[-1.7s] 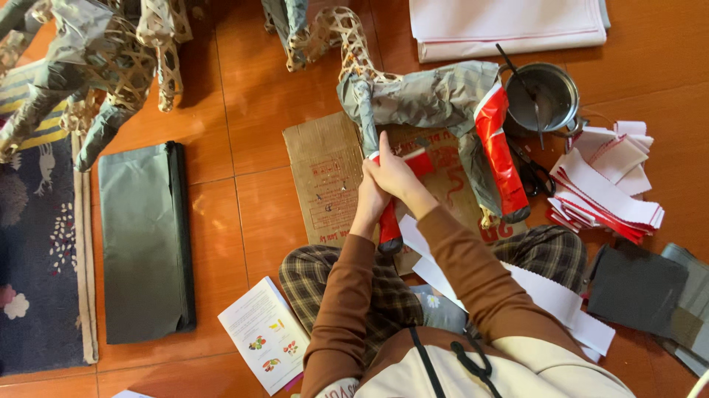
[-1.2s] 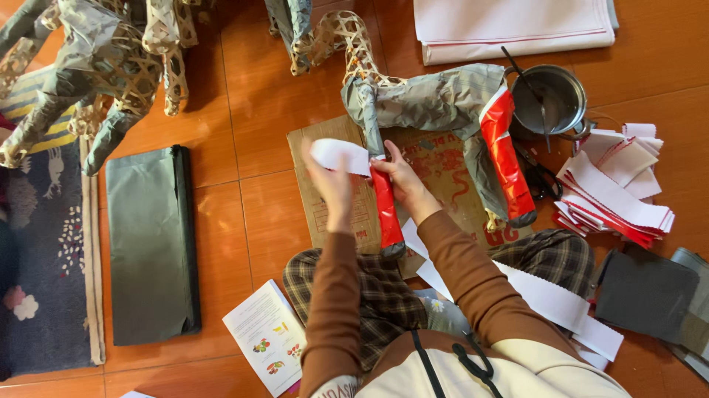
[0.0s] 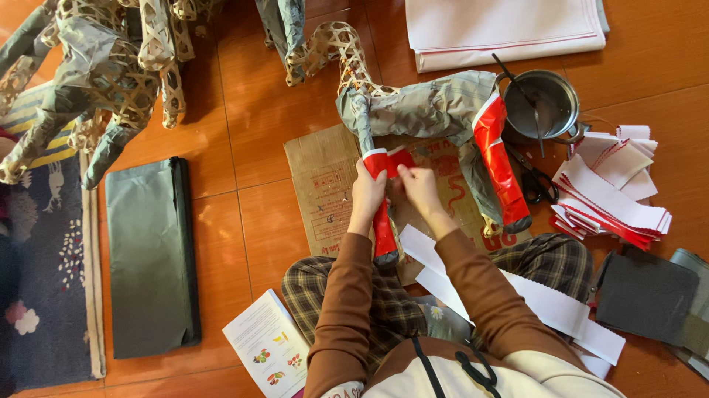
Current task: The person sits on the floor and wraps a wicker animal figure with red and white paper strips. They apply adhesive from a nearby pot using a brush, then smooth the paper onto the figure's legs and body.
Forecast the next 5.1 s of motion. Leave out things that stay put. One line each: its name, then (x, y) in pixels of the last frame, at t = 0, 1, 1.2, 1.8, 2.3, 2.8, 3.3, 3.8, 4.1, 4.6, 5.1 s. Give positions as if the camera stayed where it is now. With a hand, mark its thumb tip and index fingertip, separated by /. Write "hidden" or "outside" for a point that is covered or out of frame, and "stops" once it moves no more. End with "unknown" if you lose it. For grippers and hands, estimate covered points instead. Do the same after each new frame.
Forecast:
red and white paper strip: (388, 163) (374, 151) (396, 123) (383, 148) (367, 156) (369, 147) (369, 146) (367, 144) (365, 155) (358, 152) (358, 152)
thin glue brush: (538, 130) (538, 130) (538, 130) (538, 130) (538, 130) (538, 130) (534, 120) (522, 129) (524, 116) (377, 166) (386, 164)
left hand: (393, 170)/(368, 159) (368, 105)/(350, 61) (414, 121)/(380, 74) (385, 157)/(369, 150) (394, 160)/(363, 141) (360, 141)/(328, 126) (369, 158)/(360, 137) (366, 147)/(366, 136) (354, 146)/(354, 132) (334, 148)/(340, 138) (340, 150)/(342, 138)
right hand: (394, 166)/(398, 186) (382, 167)/(377, 158) (371, 154)/(374, 153) (384, 157)/(384, 169) (365, 143)/(364, 147) (369, 132)/(371, 133) (528, 149)/(536, 143) (531, 157)/(529, 146) (540, 158)/(531, 150) (418, 180)/(406, 175) (416, 176)/(406, 173)

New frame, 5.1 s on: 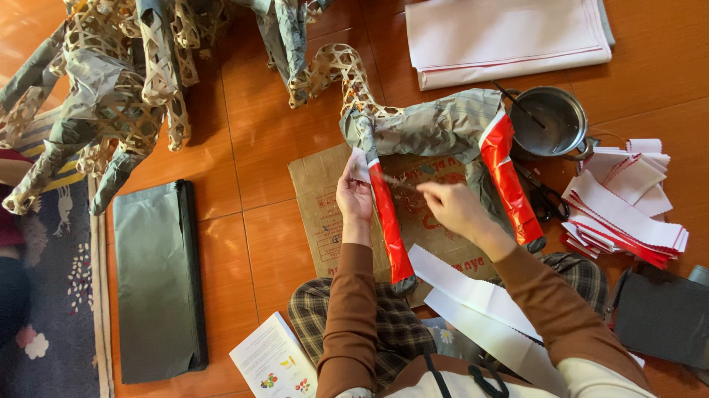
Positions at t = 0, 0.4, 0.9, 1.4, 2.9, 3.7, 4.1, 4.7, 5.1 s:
wicker horse figure with red legs: (423, 126) (423, 126) (426, 125) (426, 123) (428, 133) (486, 172) (388, 129) (346, 165) (333, 163)
red and white paper strip: (367, 169) (368, 170) (374, 168) (376, 165) (377, 180) (397, 216) (479, 203) (407, 236) (407, 236)
thin glue brush: (397, 182) (475, 174) (567, 165) stops
left hand: (348, 167)/(351, 154) (338, 163)/(351, 150) (334, 161)/(347, 144) (395, 184)/(360, 170) (356, 212)/(346, 209) (389, 283)/(403, 277) (335, 362)/(361, 335) (406, 246)/(395, 223) (403, 239)/(390, 213)
right hand: (427, 195)/(417, 190) (512, 147)/(506, 134) (428, 171)/(432, 174) (378, 153)/(384, 160) (396, 209)/(375, 212) (380, 279)/(379, 257) (523, 325)/(466, 307) (604, 290)/(629, 291) (608, 293)/(639, 302)

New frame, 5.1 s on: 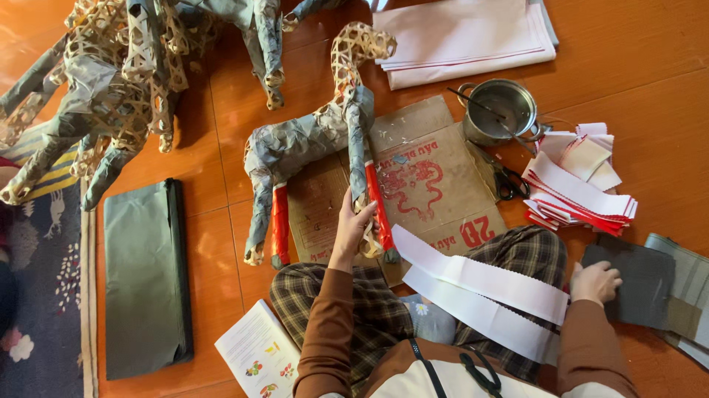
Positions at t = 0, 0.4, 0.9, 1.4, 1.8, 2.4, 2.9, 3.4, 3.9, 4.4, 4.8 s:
dark grey paper square: (628, 282) (629, 283) (580, 230) (435, 260) (420, 247) (390, 266) (378, 248) (366, 240) (371, 236) (383, 239) (395, 238)
left hand: (375, 201)/(364, 183) (348, 191)/(351, 182) (390, 251)/(394, 245) (401, 251)/(389, 236) (389, 249)/(371, 230) (376, 259)/(376, 254) (356, 248)/(368, 248) (339, 246)/(373, 241) (378, 239)/(374, 233) (380, 217)/(372, 206) (386, 220)/(371, 202)
right hand: (577, 261)/(606, 267) (587, 268)/(596, 278) (559, 237)/(559, 248) (448, 238)/(449, 233) (425, 249)/(429, 242) (416, 241)/(423, 218) (403, 245)/(402, 230) (379, 252)/(382, 252) (388, 234)/(392, 235) (382, 228)/(381, 218) (400, 198)/(394, 201)

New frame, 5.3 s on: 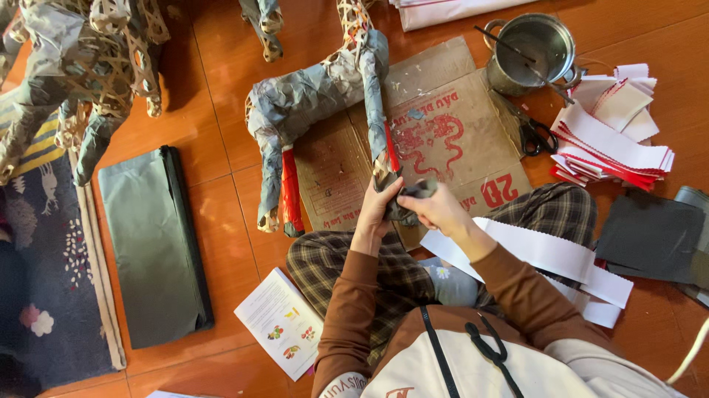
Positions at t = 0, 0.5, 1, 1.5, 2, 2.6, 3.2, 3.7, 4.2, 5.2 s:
wicker horse figure with red legs: (319, 91) (319, 93) (317, 90) (322, 87) (329, 73) (331, 64) (318, 80) (315, 89) stops
dark grey paper square: (408, 197) (393, 202) (391, 197) (392, 195) (394, 202) (394, 203) (386, 195) (381, 209) hidden hidden
red and white paper strip: (526, 245) (526, 245) (520, 239) (518, 233) (489, 131) (574, 105) (542, 130) (449, 177) (460, 177) (472, 176)
left hand: (403, 178)/(392, 168) (406, 183)/(395, 163) (403, 177)/(392, 178) (401, 179)/(392, 181) (405, 179)/(394, 180) (406, 187)/(400, 169) (378, 171)/(390, 181) (348, 172)/(383, 176) (381, 191)/(378, 195) (393, 192)/(380, 181)
right hand: (398, 200)/(412, 202) (387, 180)/(396, 169) (419, 201)/(434, 193) (432, 190)/(437, 190) (470, 131)/(472, 139) (509, 56)/(506, 63) (469, 101)/(466, 91) (380, 204)/(365, 191) (417, 196)/(412, 198) (413, 183)/(414, 198)

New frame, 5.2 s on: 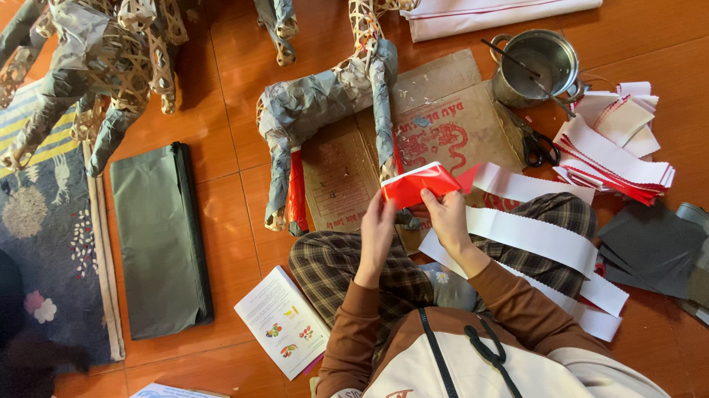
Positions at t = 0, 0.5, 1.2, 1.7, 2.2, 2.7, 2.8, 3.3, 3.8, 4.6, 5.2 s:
red and white paper strip: (471, 178) (474, 175) (482, 175) (474, 183) (457, 185) (417, 185) (417, 186) (342, 176) (475, 132) (456, 157) (442, 165)
left hand: (396, 196)/(384, 185) (425, 205)/(389, 183) (406, 192)/(397, 183) (387, 187)/(399, 190) (407, 210)/(386, 179) (382, 209)/(388, 202) (385, 207)/(387, 198) (339, 170)/(305, 173) (411, 153)/(399, 126) (410, 188)/(385, 167) (410, 190)/(374, 166)
right hand: (415, 187)/(416, 202) (420, 185)/(416, 192) (401, 197)/(409, 172) (384, 190)/(385, 184) (387, 185)/(389, 185) (388, 181)/(392, 184) (386, 181)/(391, 184) (385, 184)/(397, 172) (396, 166)/(407, 188) (411, 177)/(407, 169) (382, 173)/(383, 170)

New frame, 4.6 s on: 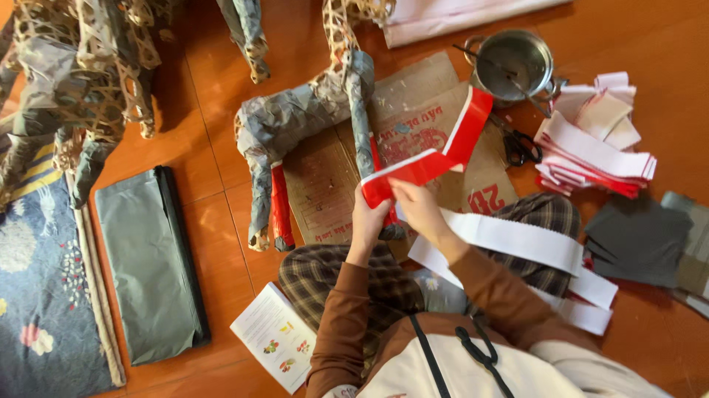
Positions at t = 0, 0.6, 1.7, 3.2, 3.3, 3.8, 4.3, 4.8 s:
red and white paper strip: (438, 164) (425, 172) (414, 147) (412, 163) (363, 173) (330, 146) (374, 72) (381, 136)
left hand: (395, 198)/(369, 177) (393, 201)/(356, 178) (373, 171)/(354, 164) (395, 189)/(365, 160) (399, 191)/(359, 158) (321, 132)/(274, 111) (385, 113)/(383, 62) (381, 149)/(359, 139)
right hand: (394, 187)/(389, 179) (367, 182)/(368, 179) (378, 164)/(382, 174) (361, 153)/(363, 162) (359, 150)/(360, 160) (349, 142)/(346, 146) (380, 156)/(375, 159) (375, 147)/(382, 146)

